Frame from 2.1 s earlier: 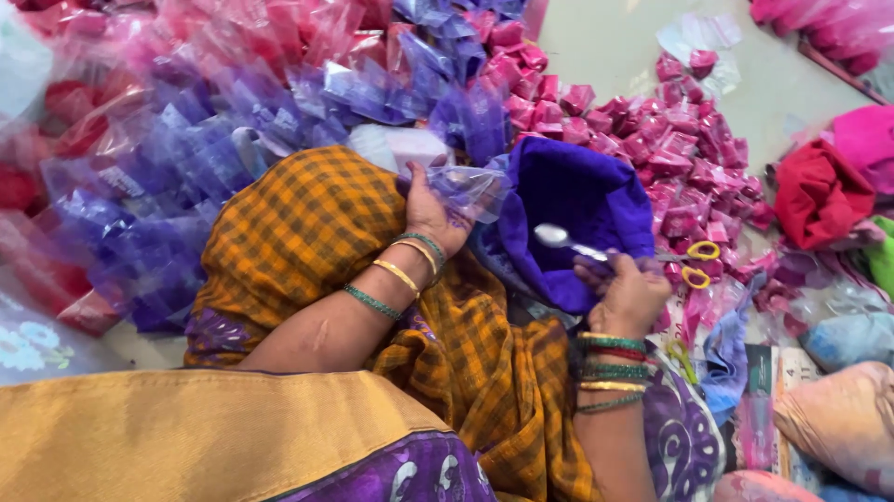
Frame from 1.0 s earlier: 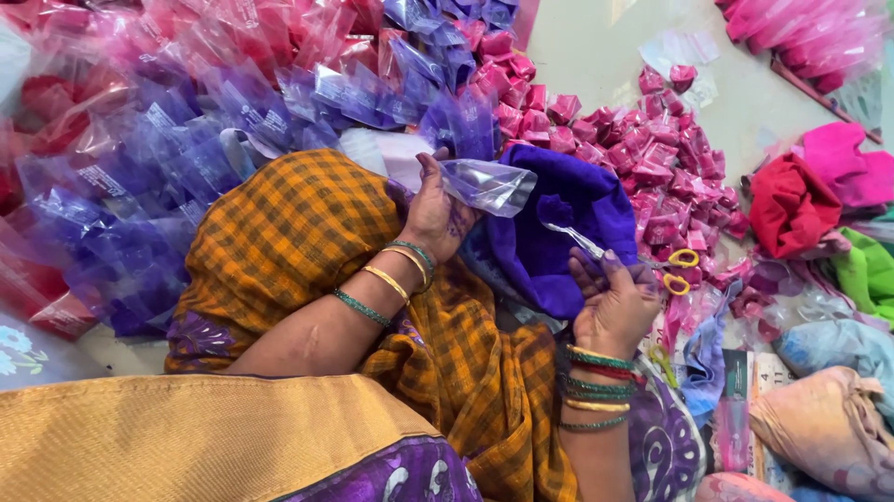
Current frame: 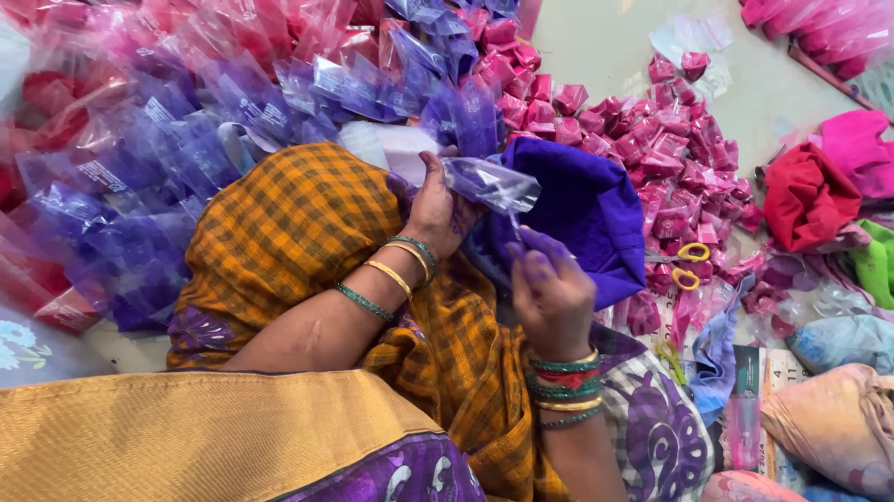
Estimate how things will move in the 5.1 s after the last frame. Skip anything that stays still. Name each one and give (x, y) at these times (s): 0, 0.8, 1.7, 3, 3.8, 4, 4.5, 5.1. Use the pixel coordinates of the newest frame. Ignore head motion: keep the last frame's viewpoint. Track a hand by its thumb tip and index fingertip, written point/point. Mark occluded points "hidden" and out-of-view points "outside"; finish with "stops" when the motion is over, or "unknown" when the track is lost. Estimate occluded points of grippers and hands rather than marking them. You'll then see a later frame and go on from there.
metal spoon: (514, 223) (581, 236) (551, 218) (568, 239) (580, 225) (567, 225) (528, 218) (577, 216)
small clear plastic pouch: (489, 184) (490, 184) (489, 183) (470, 186) (485, 187) (485, 187) (494, 193) (542, 203)
left hand: (421, 150)/(462, 143) (422, 152)/(467, 146) (421, 148)/(464, 143) (416, 145)/(451, 150) (424, 149)/(477, 152) (422, 149)/(475, 153) (431, 150)/(471, 156) (512, 199)/(523, 195)
right hand: (514, 251)/(522, 253) (606, 240)/(614, 248) (591, 229)/(592, 245) (588, 240)/(595, 245) (630, 251)/(632, 259) (622, 247)/(624, 260) (550, 232)/(544, 242) (594, 226)/(592, 230)

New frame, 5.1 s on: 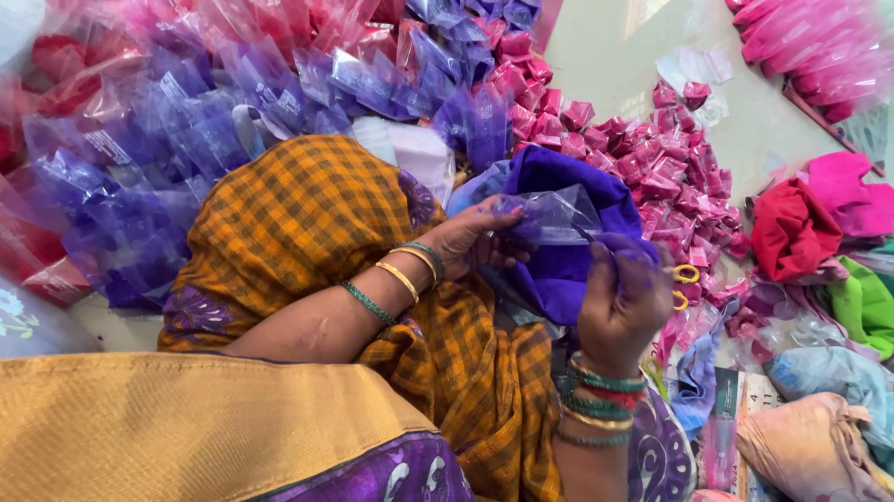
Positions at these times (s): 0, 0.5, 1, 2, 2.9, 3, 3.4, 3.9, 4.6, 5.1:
metal spoon: (587, 234) (647, 234) (569, 264) (631, 251) (597, 235) (649, 238) (635, 254) (572, 282) (569, 269) (569, 269)
small clear plastic pouch: (548, 218) (539, 207) (532, 186) (526, 199) (531, 204) (530, 193) (540, 212) (530, 205) (516, 168) (564, 58)
left hand: (519, 211)/(528, 208) (499, 188)/(519, 196) (493, 183)/(510, 184) (504, 197)/(508, 187) (484, 180)/(519, 201) (479, 180)/(517, 197) (485, 187)/(525, 204) (508, 223)/(521, 207) (501, 186)/(509, 161) (466, 151)/(472, 141)
right hand: (603, 246)/(601, 249) (698, 266)/(699, 278) (591, 265)/(594, 265) (669, 280)/(669, 298) (604, 268)/(607, 278) (657, 278)/(660, 292) (666, 269)/(664, 291) (590, 271)/(596, 286) (521, 183)/(554, 144) (586, 42)/(591, 42)

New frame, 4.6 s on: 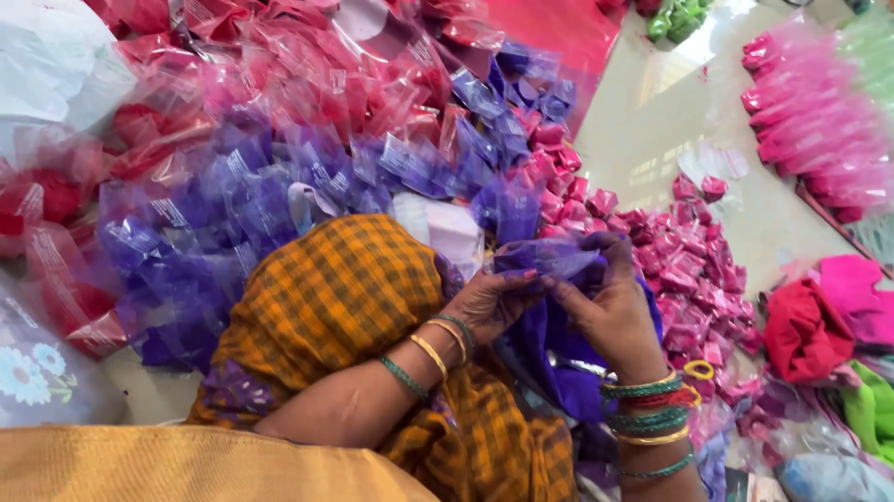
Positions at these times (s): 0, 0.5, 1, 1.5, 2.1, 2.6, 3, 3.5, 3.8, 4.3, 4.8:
small clear plastic pouch: (548, 261) (594, 151) (544, 85) (581, 77) (581, 77) (581, 77) (581, 77) hidden hidden hidden hidden
small clear plastic pouch: hidden hidden hidden hidden hidden hidden (496, 214) (548, 332) (587, 330) (544, 319) (529, 382)
left hand: (532, 277)/(540, 251) (498, 238)/(502, 224) (476, 231)/(495, 228) (497, 205)/(474, 183) (446, 219)/(426, 191) (415, 216)/(408, 210) (500, 217)/(485, 211) (541, 349)/(547, 326) (541, 337)/(546, 328) (544, 298)/(541, 305) (542, 346)/(524, 340)
right hand: (553, 280)/(588, 245) (617, 142)/(621, 141) (557, 110)/(556, 97) (511, 240)/(503, 230) (655, 368)/(647, 351) (653, 350)/(643, 339) (647, 357)/(637, 343) (569, 325)/(573, 319) (643, 332)/(650, 336) (612, 346)/(625, 319) (549, 367)/(547, 359)

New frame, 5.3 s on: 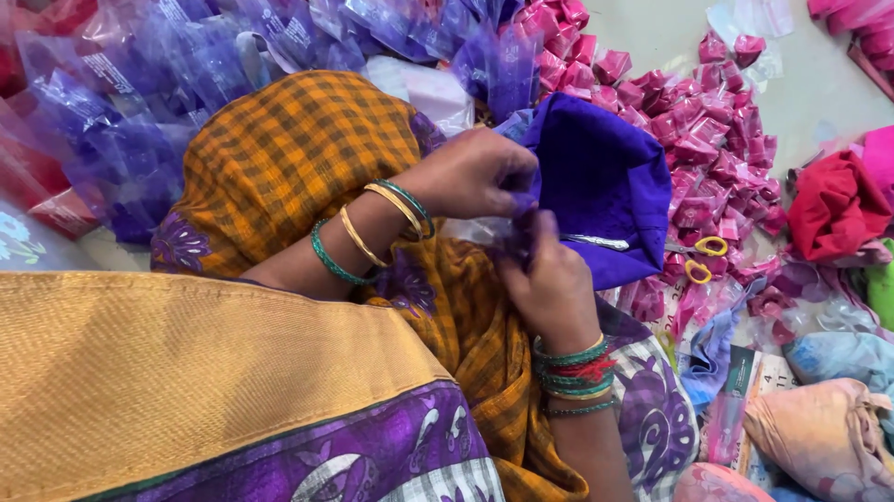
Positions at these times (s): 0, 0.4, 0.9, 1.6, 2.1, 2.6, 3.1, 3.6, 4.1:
metal spoon: (587, 240) (587, 240) (587, 240) (587, 240) (588, 245) (589, 246) (581, 240) (604, 219) (607, 209)
small clear plastic pouch: (489, 230) (545, 185) (534, 191) (493, 161) (491, 152) (494, 150) (494, 153) (492, 154) (506, 160)
left hand: (526, 209)/(519, 188) (562, 244)/(548, 223) (495, 163)/(568, 117) (477, 108)/(491, 114) (466, 87)/(496, 114) (470, 90)/(495, 113) (467, 98)/(485, 117) (465, 100)/(477, 119) (475, 107)/(489, 124)
right hand: (501, 251)/(530, 219) (506, 255)/(522, 225) (543, 286)/(496, 217) (535, 243)/(517, 191) (630, 241)/(640, 240) (613, 259)/(629, 256) (608, 242)/(602, 235) (621, 229)/(618, 219) (638, 234)/(634, 223)

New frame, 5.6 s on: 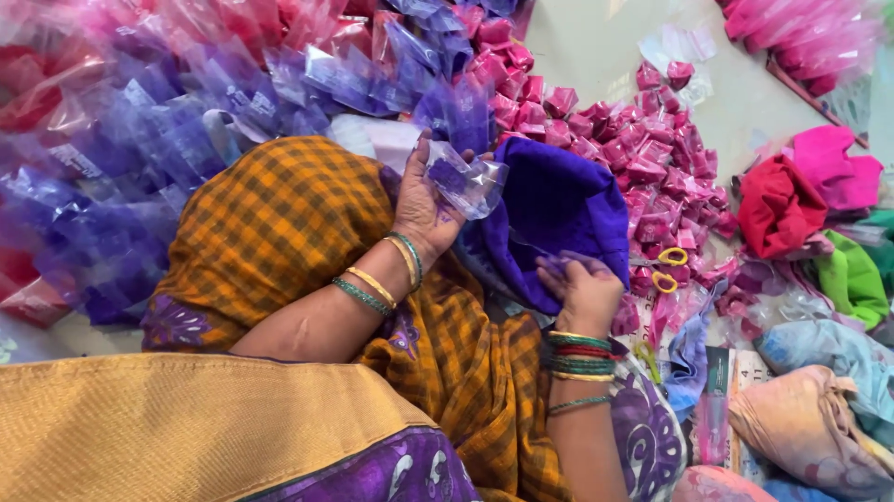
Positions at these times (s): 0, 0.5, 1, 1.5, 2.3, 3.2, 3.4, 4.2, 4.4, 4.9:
metal spoon: (545, 255) (549, 239) (549, 221) (542, 207) (552, 232) (565, 229) (576, 231) (521, 202) (574, 222) (547, 240)
small clear plastic pouch: (465, 180) (470, 174) (475, 160) (474, 162) (476, 167) (486, 171) stops
left hand: (419, 136)/(447, 139) (426, 137)/(441, 121) (426, 126)/(446, 112) (426, 130)/(448, 115) (428, 138)/(453, 133) (433, 140)/(456, 134) (438, 145)/(454, 138) (432, 148)/(473, 145) (435, 148)/(475, 148) (433, 147)/(453, 144)
right hand: (571, 257)/(569, 253) (564, 252)/(564, 244) (574, 248)/(574, 239) (574, 235)/(573, 224) (583, 242)/(584, 234) (587, 249)/(590, 243) (606, 255)/(609, 248) (528, 250)/(518, 218) (599, 242)/(608, 230) (564, 244)/(565, 242)

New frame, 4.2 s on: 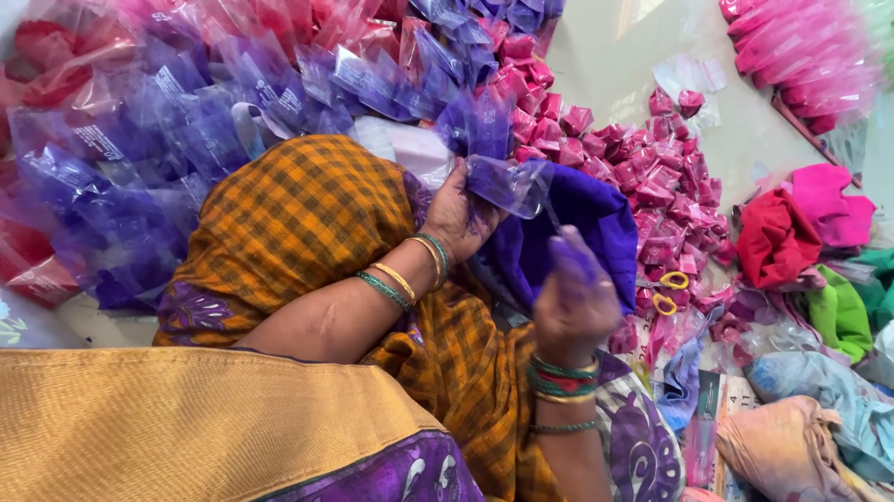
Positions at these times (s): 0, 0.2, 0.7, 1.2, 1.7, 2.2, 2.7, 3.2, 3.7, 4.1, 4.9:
metal spoon: (553, 220) (598, 242) (563, 256) (586, 247) (543, 218) (583, 241) (563, 260) (591, 248) (579, 247) (570, 219) (615, 219)
small clear plastic pouch: (506, 185) (507, 189) (506, 190) (502, 188) (509, 188) (489, 177) (488, 191) (504, 190) (506, 188) (529, 214) (541, 211)
left hand: (458, 158)/(499, 158) (460, 158)/(501, 160) (459, 157)/(480, 155) (453, 153)/(484, 152) (457, 155)/(500, 156) (444, 151)/(494, 157) (461, 155)/(521, 167) (458, 154)/(506, 165) (454, 158)/(490, 168) (498, 165)/(495, 164) (508, 187)/(525, 199)
right hand: (555, 268)/(548, 236) (622, 264)/(632, 253) (580, 262)/(580, 260) (610, 269)/(615, 265) (558, 235)/(560, 220) (614, 252)/(620, 246) (580, 262)/(583, 260) (614, 268)/(621, 264) (616, 268)/(623, 262) (583, 237)/(580, 217) (642, 240)/(633, 222)

